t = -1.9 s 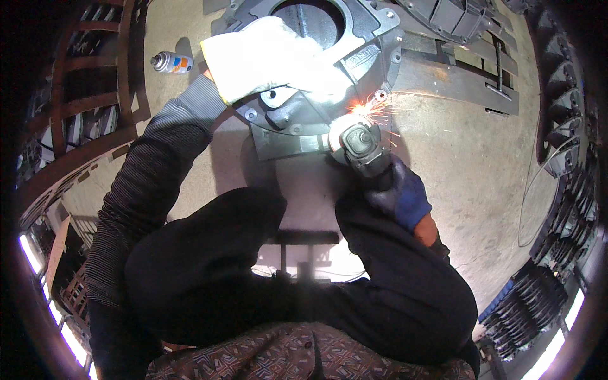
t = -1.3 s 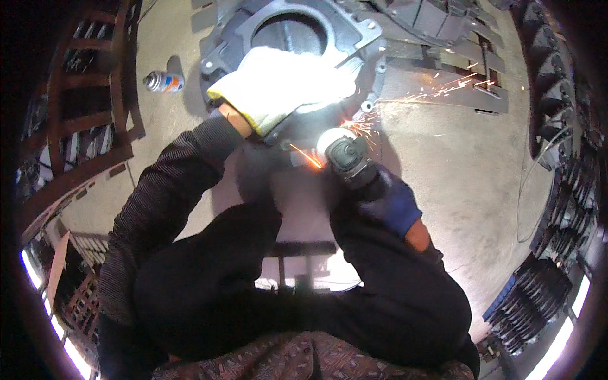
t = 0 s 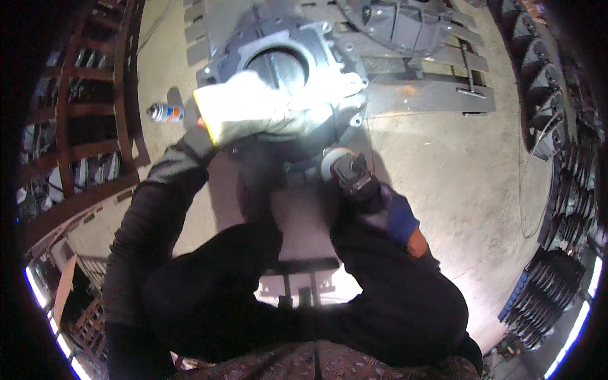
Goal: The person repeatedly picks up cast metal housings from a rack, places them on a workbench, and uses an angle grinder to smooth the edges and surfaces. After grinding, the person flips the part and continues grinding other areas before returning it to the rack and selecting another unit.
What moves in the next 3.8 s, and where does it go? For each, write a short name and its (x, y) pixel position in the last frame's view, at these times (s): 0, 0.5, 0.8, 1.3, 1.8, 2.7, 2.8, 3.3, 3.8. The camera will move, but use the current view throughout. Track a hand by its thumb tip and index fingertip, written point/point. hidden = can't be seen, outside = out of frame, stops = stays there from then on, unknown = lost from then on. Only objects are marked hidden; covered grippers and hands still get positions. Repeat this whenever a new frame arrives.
gray cast metal bell housing: (283, 95) (285, 91) (282, 91) (281, 94) (283, 99) (255, 56) (248, 47) (279, 115) (283, 118)
angle grinder: (351, 175) (431, 190) (448, 208) (445, 198) stops
left hand: (289, 125)/(277, 107) (295, 129)/(290, 117) (294, 116)/(282, 91) (194, 124)/(194, 118) (213, 125)/(213, 117) (182, 148)/(180, 124) (179, 125)/(170, 106) (204, 141)/(211, 138) (215, 109)/(217, 95)
right hand: (358, 211)/(365, 184) (420, 203)/(421, 202) (432, 220)/(445, 211) (400, 132)/(400, 122) (364, 87)/(359, 79) (407, 66)/(410, 50) (388, 47)/(394, 38) (366, 84)/(372, 78) (369, 133)/(383, 118)

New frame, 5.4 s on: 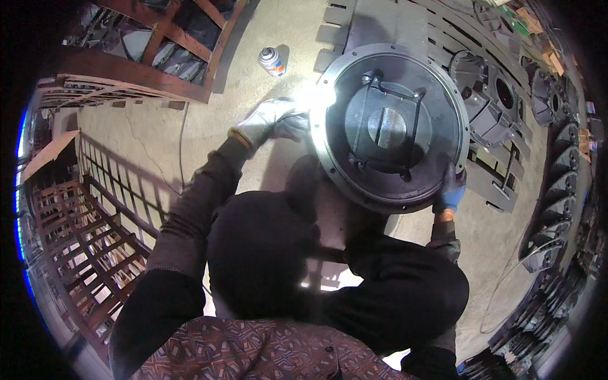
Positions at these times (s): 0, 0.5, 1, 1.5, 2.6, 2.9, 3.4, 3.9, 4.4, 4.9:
gray cast metal bell housing: (388, 128) (387, 129) (386, 128) (384, 133) (448, 190) (481, 168) (522, 140) (517, 141) (510, 144) (511, 146)
T-handle socket wrench: (507, 175) (507, 175) (507, 175) (507, 175) (507, 175) (507, 175) (487, 183) (534, 207) (515, 180) (490, 193)
left hand: (297, 103)/(303, 108) (294, 56)/(302, 58) (348, 84)/(344, 87) (347, 86)/(323, 83) (406, 143)/(403, 144) (479, 118)/(464, 115) (513, 123)/(515, 121) (508, 127)/(515, 121) (504, 122)/(504, 119) (520, 148)/(505, 155)
right hand: (449, 163)/(450, 159) (450, 166)/(459, 162) (446, 172)/(458, 167) (432, 173)/(446, 176) (496, 198)/(492, 199) (504, 181)/(495, 182) (484, 189)/(486, 195) (550, 215)/(531, 210) (527, 200)/(521, 186) (492, 206)/(485, 191)

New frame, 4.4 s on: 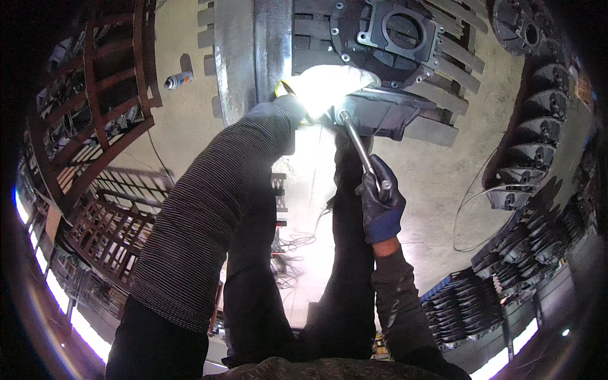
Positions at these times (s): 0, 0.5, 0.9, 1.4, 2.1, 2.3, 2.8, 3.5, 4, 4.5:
gray cast metal bell housing: (371, 110) (362, 118) (360, 118) (359, 117) (369, 106) (364, 104) (376, 108) (372, 102) (362, 107) (363, 105)
T-handle socket wrench: (362, 154) (342, 161) (345, 176) (334, 194) (306, 166) (321, 161) (315, 167) (408, 162) (398, 160) (389, 153)
left hand: (357, 90)/(369, 79) (367, 122)/(359, 124) (361, 129)/(354, 129) (316, 132)/(326, 106) (404, 134)/(412, 105) (339, 114)/(353, 88) (384, 132)/(373, 124) (369, 106)/(384, 96) (379, 120)/(378, 115) (372, 119)/(378, 114)
right hand: (370, 177)/(374, 158) (337, 176)/(340, 158) (347, 209)/(346, 204) (325, 213)/(325, 208) (298, 182)/(299, 181) (299, 177)/(302, 175) (295, 184)/(298, 181) (397, 196)/(400, 177) (389, 192)/(385, 173) (390, 166)/(392, 163)

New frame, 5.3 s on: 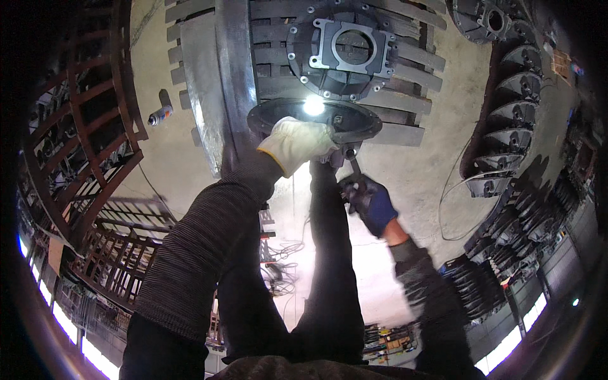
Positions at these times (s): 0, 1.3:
T-handle socket wrench: (355, 171) (393, 122)
left hand: (321, 147)/(328, 144) (323, 132)/(321, 129)
right hand: (349, 186)/(343, 180) (379, 143)/(378, 139)

